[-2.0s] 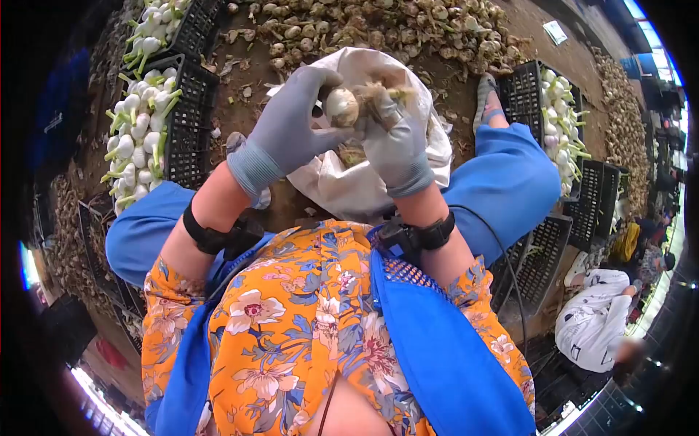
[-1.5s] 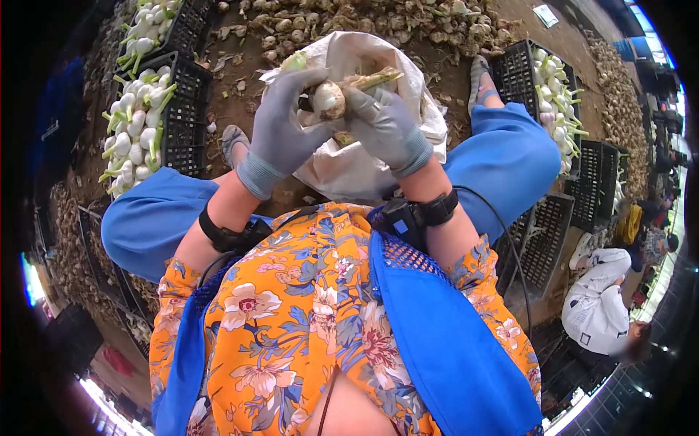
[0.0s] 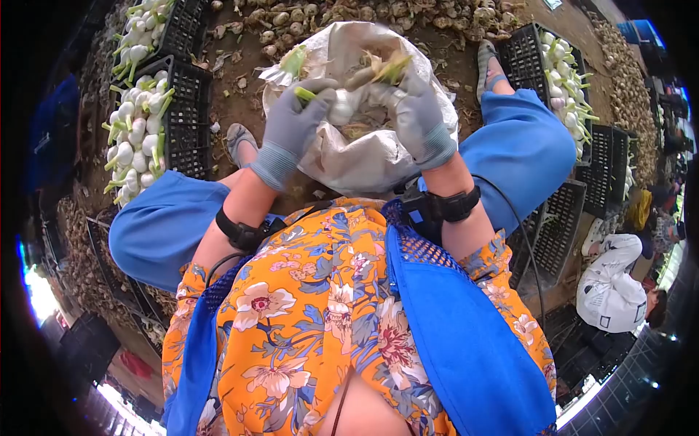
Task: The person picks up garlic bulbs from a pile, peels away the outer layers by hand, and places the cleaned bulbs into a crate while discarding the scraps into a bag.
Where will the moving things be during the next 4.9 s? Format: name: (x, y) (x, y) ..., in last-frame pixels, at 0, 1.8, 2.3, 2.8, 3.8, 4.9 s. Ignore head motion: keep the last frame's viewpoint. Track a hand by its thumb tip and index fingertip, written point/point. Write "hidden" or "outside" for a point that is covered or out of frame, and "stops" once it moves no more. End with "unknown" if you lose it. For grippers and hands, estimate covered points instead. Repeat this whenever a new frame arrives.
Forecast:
garlic bulb: (341, 106) (154, 8) hidden hidden hidden hidden
left hand: (331, 96)/(334, 83) (160, 21)/(157, 18) (233, 28)/(235, 28) outside (371, 106)/(350, 53) (330, 87)/(333, 90)
right hand: (374, 84)/(363, 73) (355, 126)/(362, 117) (355, 127)/(363, 120) (353, 115)/(358, 110) (385, 65)/(372, 60) (383, 89)/(380, 77)

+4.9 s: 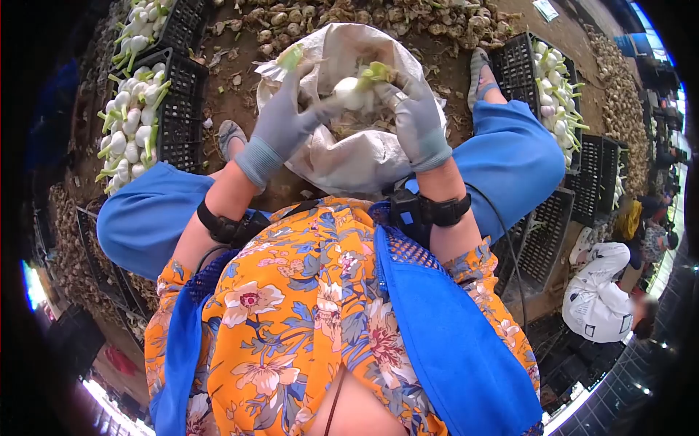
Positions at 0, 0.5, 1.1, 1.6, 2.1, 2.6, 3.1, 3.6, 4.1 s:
garlic bulb: (349, 93) (336, 80) (343, 96) (332, 68) (425, 80) hidden hidden hidden hidden
garlic bulb: hidden hidden hidden hidden hidden hidden hidden (412, 35) (407, 129)
left hand: (321, 84)/(325, 89) (310, 84)/(312, 81) (315, 104)/(327, 91) (291, 82)/(306, 72) (340, 100)/(348, 80) (336, 87)/(342, 50) (279, 114)/(284, 87) (397, 76)/(397, 22) (416, 148)/(427, 105)
right hand: (372, 88)/(370, 76) (426, 72)/(416, 61) (359, 83)/(363, 81) (367, 77)/(358, 63) (450, 71)/(423, 60) (542, 74)/(529, 62) (406, 79)/(409, 77) (441, 46)/(433, 41) (443, 124)/(424, 109)

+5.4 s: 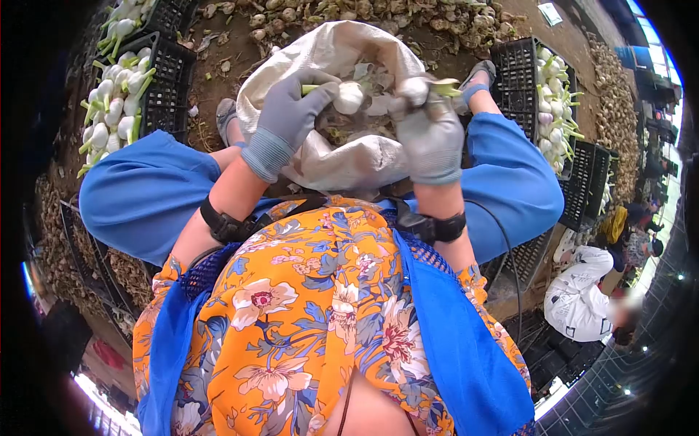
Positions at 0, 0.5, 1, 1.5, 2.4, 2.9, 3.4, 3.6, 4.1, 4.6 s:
garlic bulb: hidden hidden hidden hidden (390, 31) (366, 99) (366, 107) (367, 110) (348, 106) (373, 105)
left hand: (336, 87)/(338, 82) (346, 111)/(343, 97) (325, 96)/(332, 80) (357, 111)/(360, 81) (360, 83)/(343, 46) (373, 126)/(369, 76) (370, 129)/(362, 86) (370, 116)/(365, 89) (341, 92)/(366, 97) (358, 104)/(357, 93)
right hand: (433, 91)/(424, 73) (363, 108)/(361, 93) (399, 100)/(393, 84) (552, 88)/(541, 75) (417, 33)/(411, 32) (408, 90)/(389, 74) (391, 109)/(379, 91) (390, 112)/(381, 95) (382, 117)/(378, 96) (401, 103)/(393, 83)

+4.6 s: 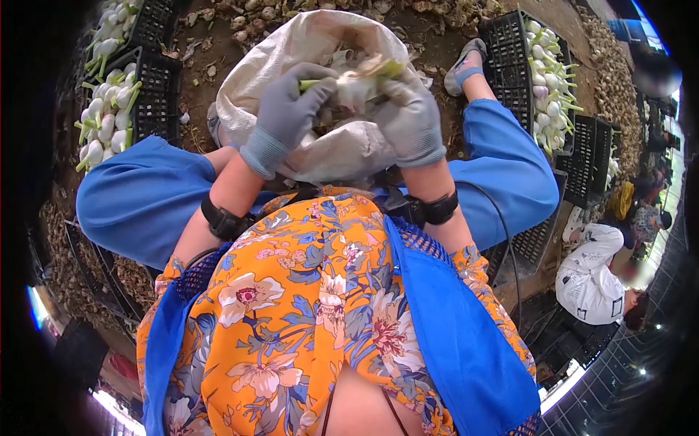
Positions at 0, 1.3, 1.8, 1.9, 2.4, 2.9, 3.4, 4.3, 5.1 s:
garlic bulb: (349, 89) (456, 57) hidden hidden hidden hidden hidden hidden hidden
garlic bulb: hidden hidden hidden hidden (352, 56) (349, 97) (340, 109) (348, 106) (346, 103)
left hand: (334, 89)/(333, 79) (368, 83)/(362, 35) (345, 71)/(344, 54) (338, 63)/(340, 45) (361, 92)/(341, 32) (353, 122)/(346, 73) (315, 88)/(349, 85) (332, 96)/(360, 94) (343, 103)/(355, 93)
right hand: (377, 83)/(368, 64) (488, 57)/(475, 52) (435, 12)/(431, 1) (378, 22)/(369, 11) (396, 16)/(361, 29) (378, 94)/(366, 80) (383, 94)/(379, 72) (396, 91)/(396, 68) (374, 106)/(375, 94)

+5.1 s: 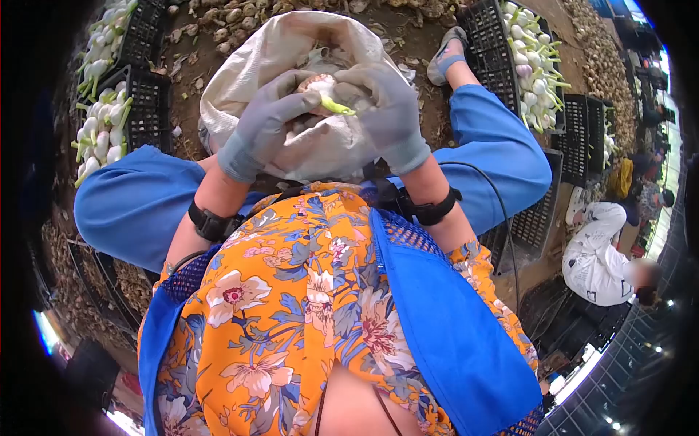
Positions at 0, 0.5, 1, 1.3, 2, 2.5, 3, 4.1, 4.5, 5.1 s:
garlic bulb: (318, 94) (318, 97) (330, 96) (330, 89) (299, 65) (285, 61) (119, 31) hidden hidden hidden
garlic bulb: hidden hidden hidden hidden hidden hidden hidden outside (213, 7) (284, 78)
left hand: (314, 94)/(327, 84) (305, 91)/(326, 81) (315, 95)/(335, 102) (311, 92)/(331, 103) (277, 83)/(306, 90) (265, 77)/(289, 83) (124, 25)/(130, 23) outside (203, 20)/outside (285, 103)/(276, 53)
right hand: (345, 93)/(344, 81) (345, 89)/(347, 85) (354, 80)/(349, 78) (383, 62)/(367, 59) (338, 78)/(333, 44) (342, 55)/(331, 43) (310, 112)/(314, 100) (304, 102)/(309, 100) (284, 47)/(276, 41) (323, 68)/(307, 62)

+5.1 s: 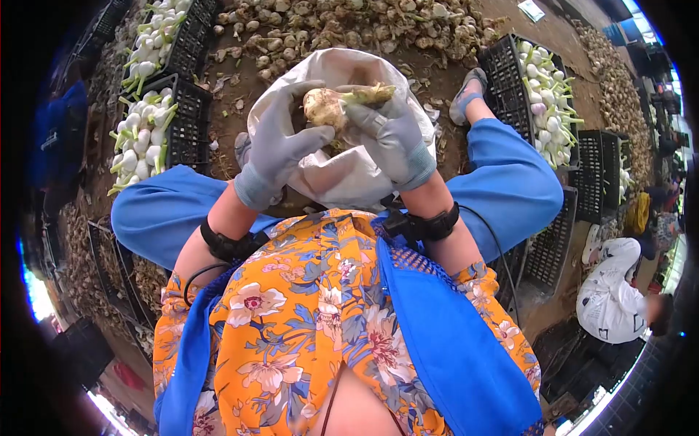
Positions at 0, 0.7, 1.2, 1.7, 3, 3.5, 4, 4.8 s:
garlic bulb: (324, 108) (340, 121) (347, 110) (315, 103) (332, 107) (323, 108) (322, 108) (322, 102)
left hand: (324, 128)/(319, 86) (332, 123)/(331, 106) (305, 101)/(302, 76) (298, 103)/(300, 98) (313, 106)/(321, 99) (314, 103)/(319, 89) (323, 111)/(318, 88) (308, 101)/(314, 84)
right hand: (356, 103)/(343, 96) (362, 117)/(356, 101) (372, 111)/(367, 93) (385, 112)/(383, 97) (352, 99)/(349, 99) (364, 107)/(355, 90) (342, 107)/(341, 107) (368, 112)/(366, 109)

